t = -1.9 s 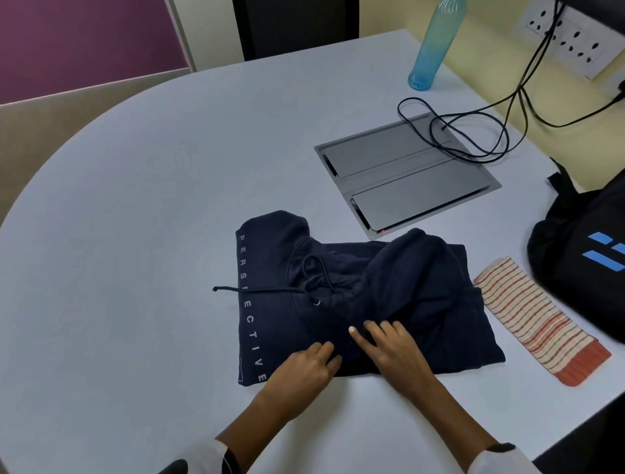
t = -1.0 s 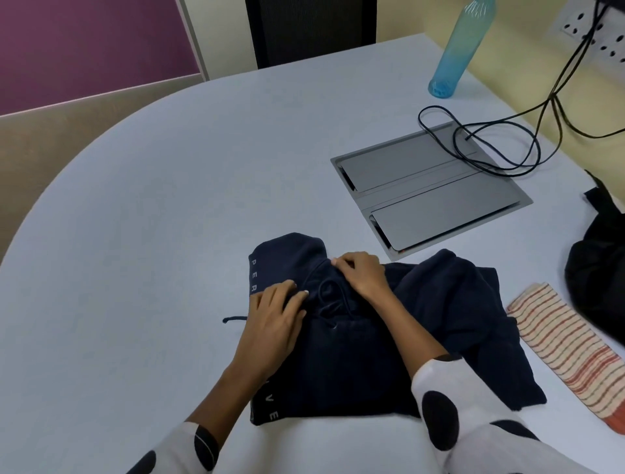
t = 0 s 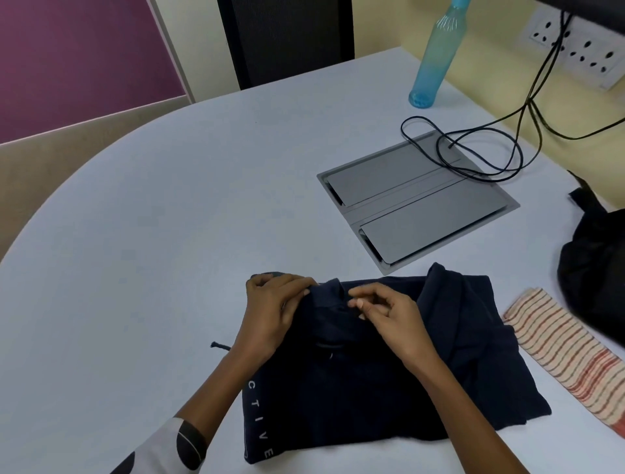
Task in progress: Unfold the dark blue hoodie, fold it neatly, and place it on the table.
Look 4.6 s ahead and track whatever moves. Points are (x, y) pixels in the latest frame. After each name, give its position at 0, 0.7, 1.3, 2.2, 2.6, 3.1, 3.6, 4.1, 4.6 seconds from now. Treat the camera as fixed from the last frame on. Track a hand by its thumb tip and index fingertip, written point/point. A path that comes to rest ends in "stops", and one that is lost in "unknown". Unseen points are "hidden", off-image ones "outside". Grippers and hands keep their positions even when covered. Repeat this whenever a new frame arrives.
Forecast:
dark blue hoodie: (383, 362) (386, 360) (380, 357) (371, 357) (382, 363) (450, 443) (462, 461) (451, 449) (469, 466)
left hand: (304, 287)/(317, 285) (310, 276)/(307, 290) (311, 276)/(308, 292) (281, 271)/(282, 271) (329, 300)/(327, 287) (565, 358)/(518, 349) (555, 300)/(542, 320) outside/(554, 206) outside/(564, 193)
right hand: (353, 303)/(349, 290) (351, 293)/(358, 318) (315, 298)/(315, 273) (437, 267)/(438, 264) (467, 279)/(472, 273) (519, 328)/(533, 323) (524, 361)/(541, 346) (524, 331)/(521, 326) (491, 328)/(489, 327)

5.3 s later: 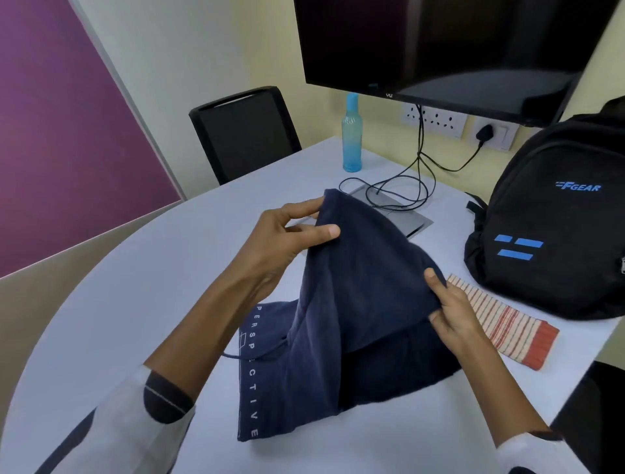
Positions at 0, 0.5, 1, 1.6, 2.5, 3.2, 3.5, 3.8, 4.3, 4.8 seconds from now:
dark blue hoodie: (342, 332) (355, 345) (359, 346) (343, 351) (343, 348) (336, 344) stops
left hand: (335, 234)/(336, 203) (389, 254)/(391, 231) (379, 278)/(382, 269) (363, 364)/(342, 334) (282, 346)/(268, 322) (240, 351)/(244, 354) (251, 341)/(256, 333) (277, 328)/(282, 320) (306, 300)/(309, 312) (320, 282)/(324, 293)
right hand: (424, 271)/(411, 271) (451, 326)/(444, 333) (451, 350)/(466, 376) (363, 314)/(370, 288) (333, 358)/(343, 311) (305, 344)/(307, 330) (275, 355)/(280, 352) (329, 303)/(330, 294) (353, 324)/(349, 322) (346, 318)/(344, 313)

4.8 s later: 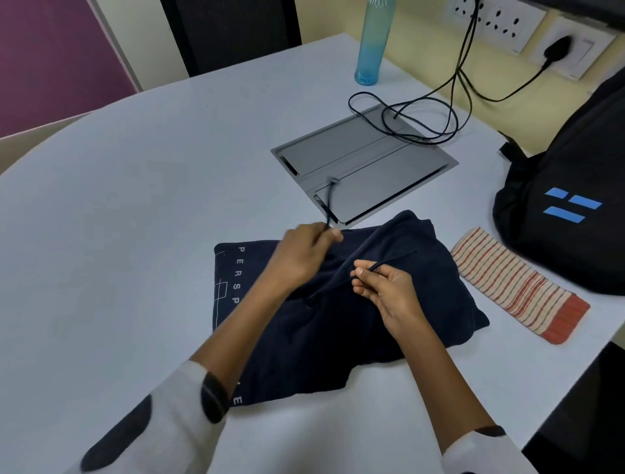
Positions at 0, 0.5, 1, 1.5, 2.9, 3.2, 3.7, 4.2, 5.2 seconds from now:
dark blue hoodie: (342, 308) (340, 306) (339, 302) (340, 300) (342, 300) (342, 300) (341, 307) (335, 313) (321, 317)
left hand: (336, 226)/(337, 241) (345, 294)/(319, 253) (323, 311)/(317, 282) (316, 315)/(307, 280) (274, 306)/(260, 274) (253, 303)/(236, 274) (246, 332)/(222, 321) (228, 304)/(230, 320) (221, 290)/(219, 277)
right hand: (357, 273)/(354, 266) (354, 269)/(366, 245) (340, 278)/(354, 246) (333, 362)/(348, 351) (289, 333)/(301, 282) (290, 336)/(300, 284) (345, 320)/(367, 281) (193, 464)/(229, 378) (264, 428)/(280, 432)

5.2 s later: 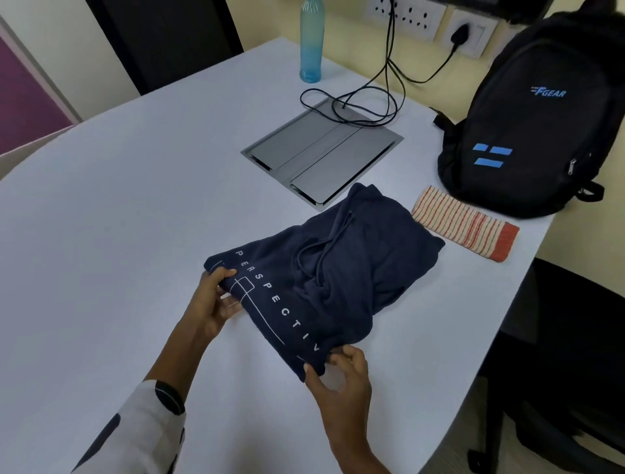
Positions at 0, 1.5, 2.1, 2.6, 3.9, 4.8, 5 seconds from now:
dark blue hoodie: (327, 272) (387, 230) (389, 223) (386, 230) (354, 224) (346, 277) (348, 278)
left hand: (237, 271)/(230, 263) (386, 182)/(380, 173) (388, 198)/(383, 181) (392, 197)/(381, 174) (301, 218)/(296, 232) (317, 322)/(278, 296) (352, 302)/(310, 237)
right hand: (301, 367)/(316, 361) (447, 228)/(450, 227) (388, 216)/(396, 196) (388, 200)/(391, 191) (349, 260)/(337, 240) (379, 295)/(395, 259) (388, 286)/(392, 258)

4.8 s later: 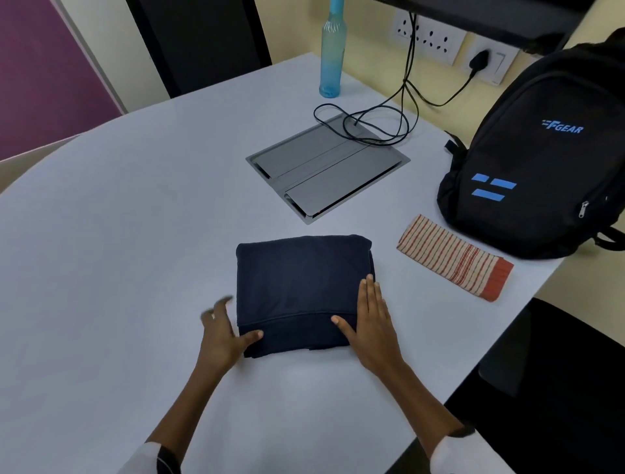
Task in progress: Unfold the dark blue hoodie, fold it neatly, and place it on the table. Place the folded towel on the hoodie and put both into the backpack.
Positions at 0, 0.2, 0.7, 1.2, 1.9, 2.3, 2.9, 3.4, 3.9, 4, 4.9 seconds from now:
dark blue hoodie: (306, 291) (306, 293) (310, 295) (319, 291) (345, 292) (338, 289) (347, 288) (352, 289) (349, 291) (345, 291) (426, 279)
red and cream striped towel: (454, 258) (454, 258) (454, 258) (454, 258) (450, 251) (390, 232) (343, 271) (343, 272) (346, 273) (344, 273) (443, 262)
left hand: (268, 332)/(239, 300) (304, 317)/(276, 247) (311, 347)/(287, 265) (316, 339)/(309, 255) (310, 317)/(347, 246) (312, 317)/(306, 252) (306, 262)/(300, 259) (303, 259)/(292, 249) (325, 292)/(317, 268) (337, 310)/(323, 270) (432, 298)/(418, 242)
right hand: (335, 315)/(365, 280) (342, 307)/(363, 279) (304, 258)/(324, 236) (348, 272)/(374, 259) (442, 261)/(441, 236) (394, 235)/(390, 212) (319, 295)/(330, 276) (322, 303)/(333, 257) (326, 301)/(339, 255) (331, 299)/(345, 256) (432, 285)/(452, 249)

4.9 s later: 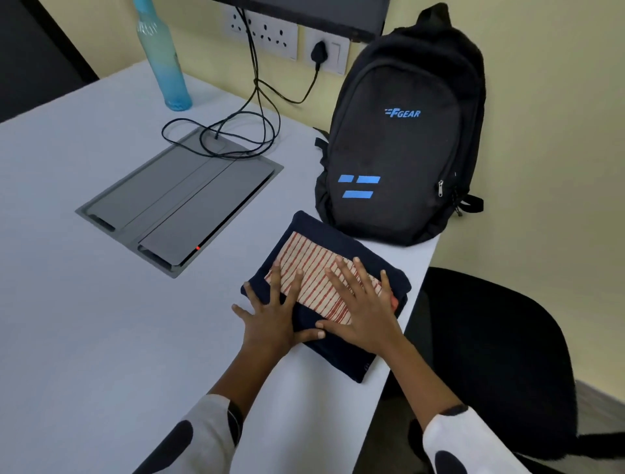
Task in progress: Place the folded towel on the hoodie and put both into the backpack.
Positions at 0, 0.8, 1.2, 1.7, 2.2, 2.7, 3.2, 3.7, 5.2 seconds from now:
dark blue hoodie: (327, 293) (340, 274) stops
red and cream striped towel: (330, 281) (334, 267) stops
black backpack with blue logo: (400, 139) (400, 139) (396, 146) (392, 158) (394, 144) (341, 48) (63, 260) outside outside
left hand: (325, 330)/(296, 270) (364, 200)/(347, 164) (381, 127)/(351, 86) (374, 107)/(355, 81) (361, 91)/(336, 88) outside outside outside outside
right hand: (320, 317)/(333, 267) (369, 205)/(374, 184) (417, 118)/(431, 89) (425, 92)/(450, 59) (439, 31)/(439, 14) outside outside unknown

